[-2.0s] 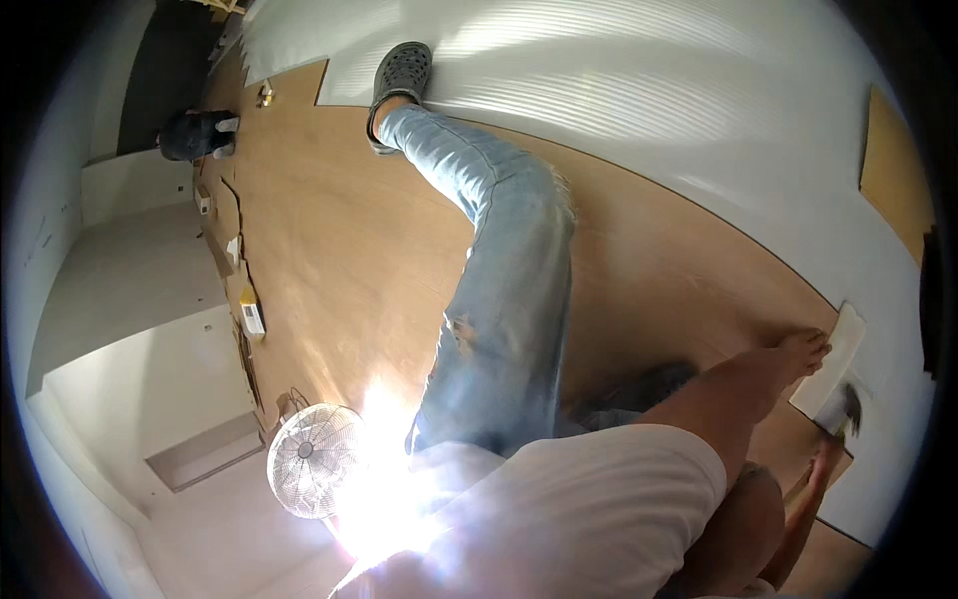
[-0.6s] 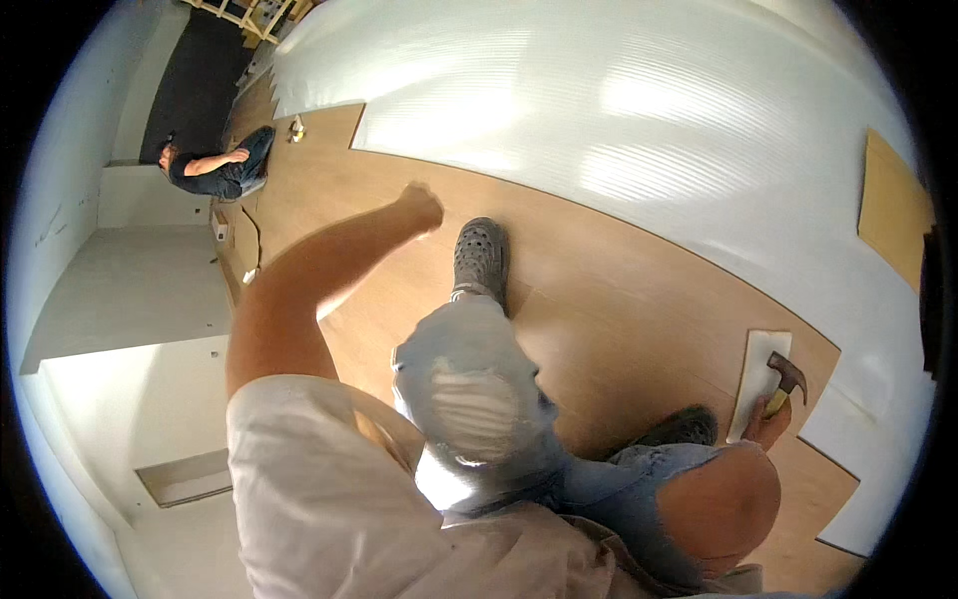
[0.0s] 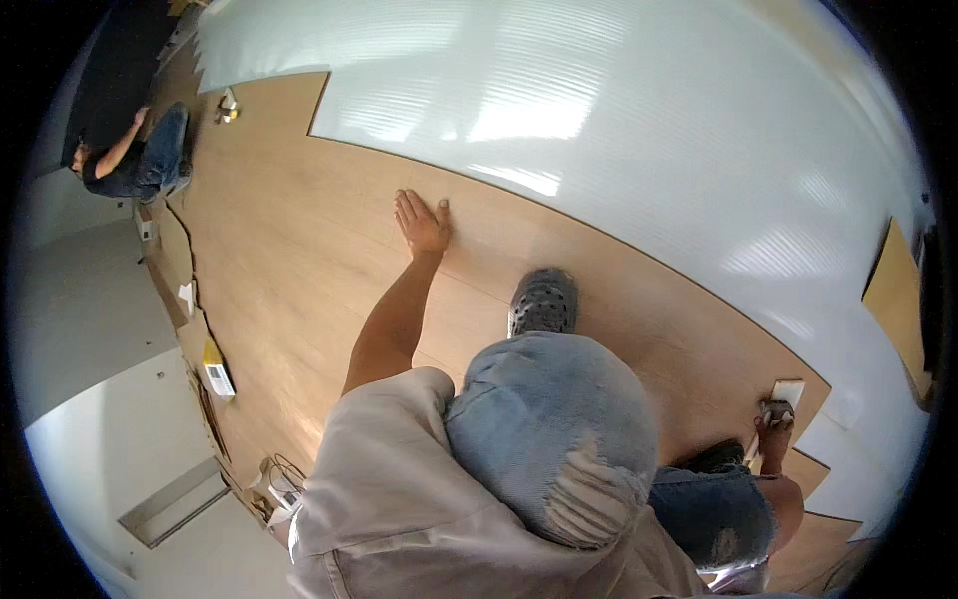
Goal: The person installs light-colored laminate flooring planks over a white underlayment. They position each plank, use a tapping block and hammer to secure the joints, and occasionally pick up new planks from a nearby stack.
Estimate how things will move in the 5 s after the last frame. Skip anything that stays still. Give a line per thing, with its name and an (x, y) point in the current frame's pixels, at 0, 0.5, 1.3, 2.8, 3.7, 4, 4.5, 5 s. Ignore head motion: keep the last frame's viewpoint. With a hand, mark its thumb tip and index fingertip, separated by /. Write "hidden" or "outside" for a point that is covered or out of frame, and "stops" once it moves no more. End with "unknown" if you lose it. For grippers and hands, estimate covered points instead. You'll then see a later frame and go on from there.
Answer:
claw hammer with yellow handle: (774, 418) (730, 431) stops
white rectangular tapping block: (781, 407) (754, 414) (804, 443) stops
light oak laminate plank: (900, 307) (900, 307) (918, 318) hidden (919, 312) (849, 276) (869, 257) (890, 205)
left hand: (440, 205)/(402, 194) (418, 222)/(402, 206) (557, 177)/(584, 150) (622, 144)/(657, 87) (798, 187)/(788, 183) (770, 217)/(761, 211) (676, 219)/(672, 211) (798, 71)/(790, 16)
right hand: (757, 418)/(784, 408) (723, 461)/(741, 459) (847, 293)/(850, 302) (859, 327)/(859, 319) (844, 287)/(834, 278) (839, 384)/(832, 371) unknown

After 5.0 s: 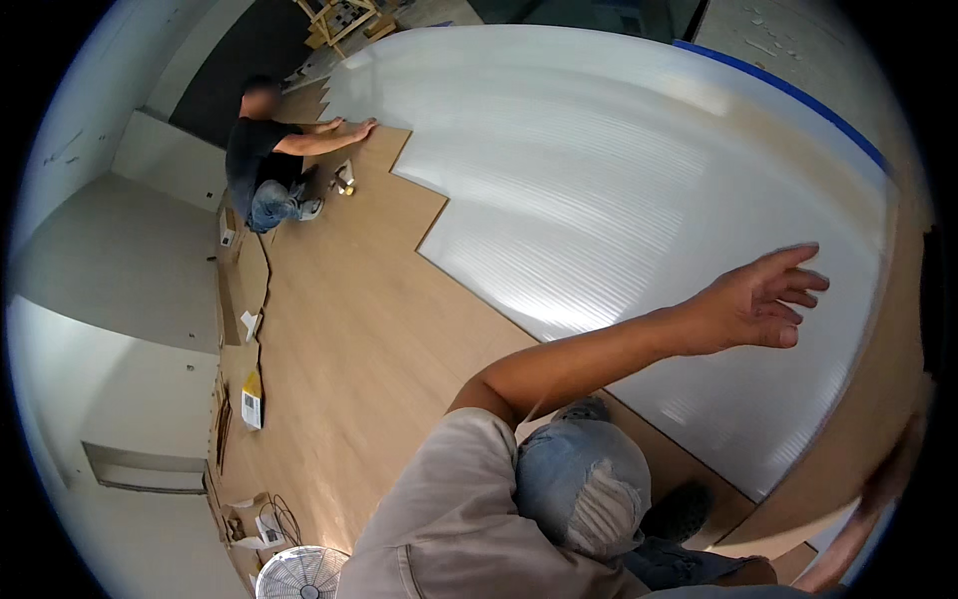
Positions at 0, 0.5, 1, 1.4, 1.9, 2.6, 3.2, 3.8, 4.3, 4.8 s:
light oak laminate plank: (868, 397) (641, 328) (623, 350) (626, 361) (690, 427) (681, 402) (684, 403) (730, 454) (686, 396) (649, 369)
left hand: (789, 326)/(808, 260) (593, 348)/(596, 342) (563, 350)/(565, 357) (550, 354)/(553, 368) (561, 294)/(572, 273) (572, 277)/(568, 265) (572, 273)/(565, 259) (643, 329)/(628, 308) (699, 321)/(672, 325) (648, 285)/(630, 301)
right hand: (892, 400)/(883, 401) (762, 372)/(774, 394) (746, 361)/(752, 385) (742, 356)/(750, 373) (744, 372)/(744, 391) (746, 370)/(740, 393) (751, 372)/(743, 392) (800, 425)/(791, 441) (828, 426)/(825, 438) (806, 409)/(802, 427)

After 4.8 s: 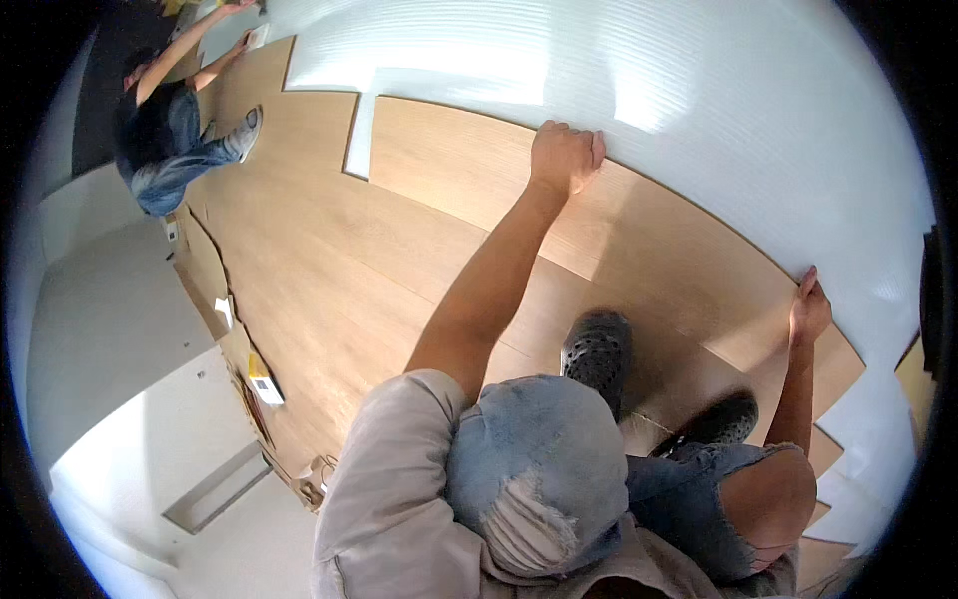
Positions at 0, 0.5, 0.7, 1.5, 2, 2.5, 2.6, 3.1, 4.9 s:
light oak laminate plank: (629, 232) (619, 221) (613, 224) (610, 211) (614, 212) (609, 210) (608, 210) (613, 242) (617, 216)
left hand: (606, 140)/(588, 160) (563, 123)/(550, 142) (545, 115)/(531, 138) (547, 112)/(534, 135) (551, 113)/(540, 119) (552, 112)/(541, 113) (552, 105)/(540, 108) (532, 128)/(522, 108) (717, 309)/(760, 275)
right hand: (814, 274)/(810, 289) (796, 255)/(791, 273) (785, 248)/(782, 266) (789, 245)/(789, 255) (782, 242)/(781, 259) (734, 224)/(742, 221) (731, 221)/(740, 217) (741, 287)/(751, 261) (754, 356)/(775, 345)

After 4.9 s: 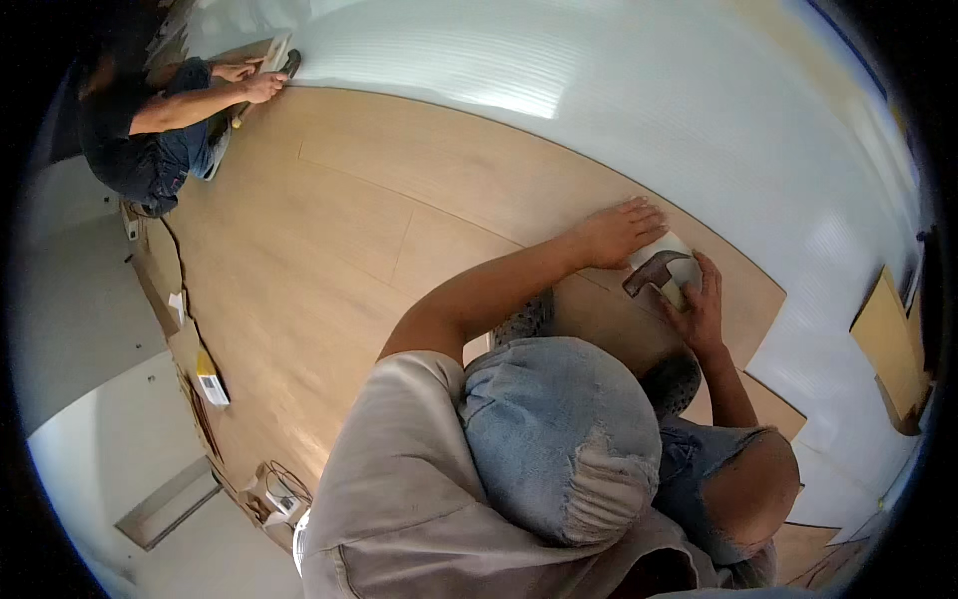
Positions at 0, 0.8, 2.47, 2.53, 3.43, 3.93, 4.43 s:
claw hammer with yellow handle: (668, 286) (743, 238) (704, 183) (729, 208) (692, 437) (716, 422) (776, 187)
white rectangular tapping block: (666, 265) (475, 97) (536, 124) (551, 124) (713, 241) (743, 242) (738, 238)
left hand: (630, 264)/(665, 227) (429, 111)/(454, 61) (483, 126)/(503, 78) (511, 141)/(528, 90) (662, 207)/(717, 193) (702, 244)/(731, 201) (699, 240)/(719, 185)
right hand: (672, 304)/(691, 290) (758, 262)/(770, 247) (712, 174)/(711, 152) (748, 233)/(751, 214) (685, 437)/(689, 445) (707, 424)/(710, 430) (807, 220)/(806, 210)

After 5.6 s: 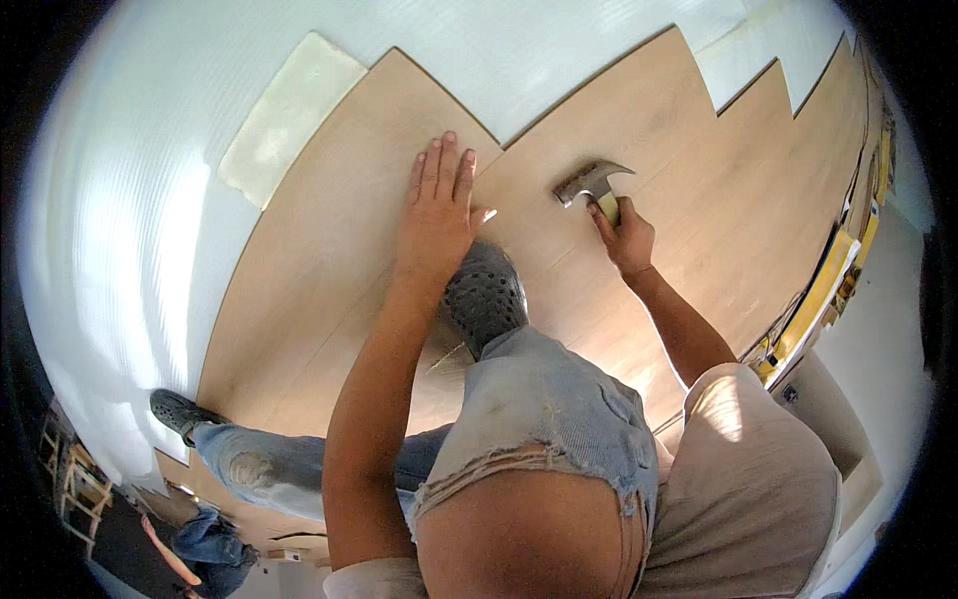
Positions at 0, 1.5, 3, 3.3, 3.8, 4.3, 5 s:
claw hammer with yellow handle: (603, 199) (604, 202) (672, 36) (607, 27) (584, 45) (620, 22) (568, 42)
white rectangular tapping block: (292, 120) (414, 94) (468, 67) (468, 68) (465, 77) (471, 67) (463, 79)
left hand: (492, 212)/(476, 155) (407, 110)/(465, 57) (496, 177)/(478, 86) (501, 171)/(482, 82) (498, 174)/(477, 84) (504, 169)/(483, 76) (499, 178)/(476, 89)
right hand: (592, 210)/(613, 208) (596, 213)/(613, 205) (631, 43)/(638, 52) (607, 41)/(613, 39) (593, 67)/(590, 52) (616, 43)/(617, 33) (579, 57)/(578, 47)

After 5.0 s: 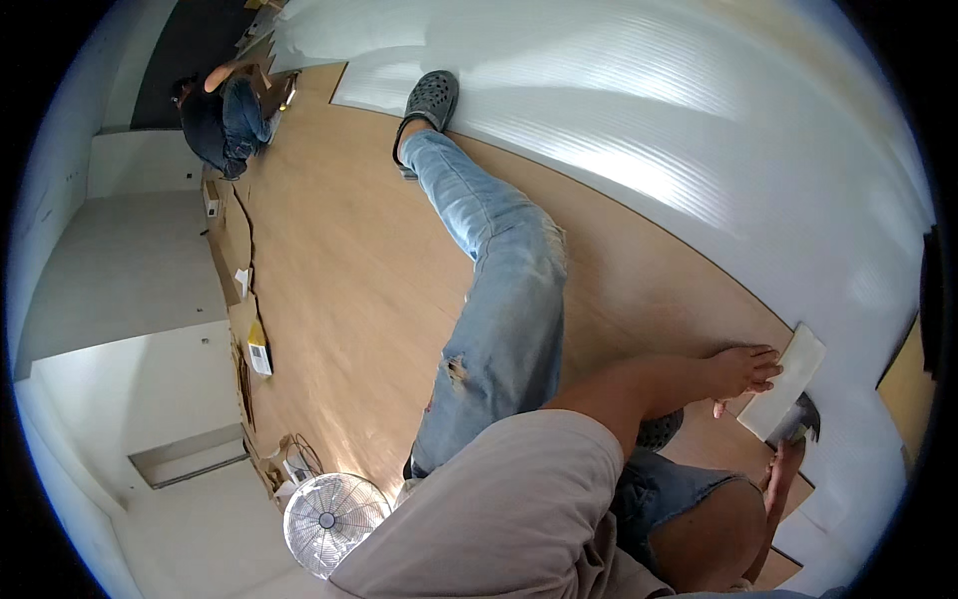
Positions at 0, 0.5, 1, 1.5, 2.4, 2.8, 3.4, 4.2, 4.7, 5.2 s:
claw hammer with yellow handle: (796, 431) (805, 426) (801, 422) (726, 448) (691, 478) (691, 478) (691, 478) (691, 478) (691, 478) hidden
white rectangular tapping block: (783, 383) (785, 383) (777, 388) (701, 421) (685, 450) (685, 450) (685, 450) (685, 450) (685, 450) hidden
light oak laminate plank: (904, 389) (904, 389) (904, 389) (904, 389) (904, 389) (904, 389) (913, 368) hidden hidden (844, 391)
left hand: (715, 415)/(770, 387) (716, 417)/(771, 384) (719, 394)/(755, 356) (708, 302)/(712, 239) (754, 225)/(755, 184) (804, 204)/(808, 159) (893, 329)/(883, 325) (888, 334)/(880, 332) (840, 325)/(846, 324) (761, 370)/(765, 356)
right hand: (785, 439)/(790, 436) (791, 425)/(799, 421) (788, 408)/(792, 410) (729, 451)/(742, 453) (792, 436)/(794, 440) (783, 438)/(786, 441) (782, 429)/(787, 433) (783, 422)/(787, 427) (790, 424)/(793, 426) (843, 485)/(849, 450)

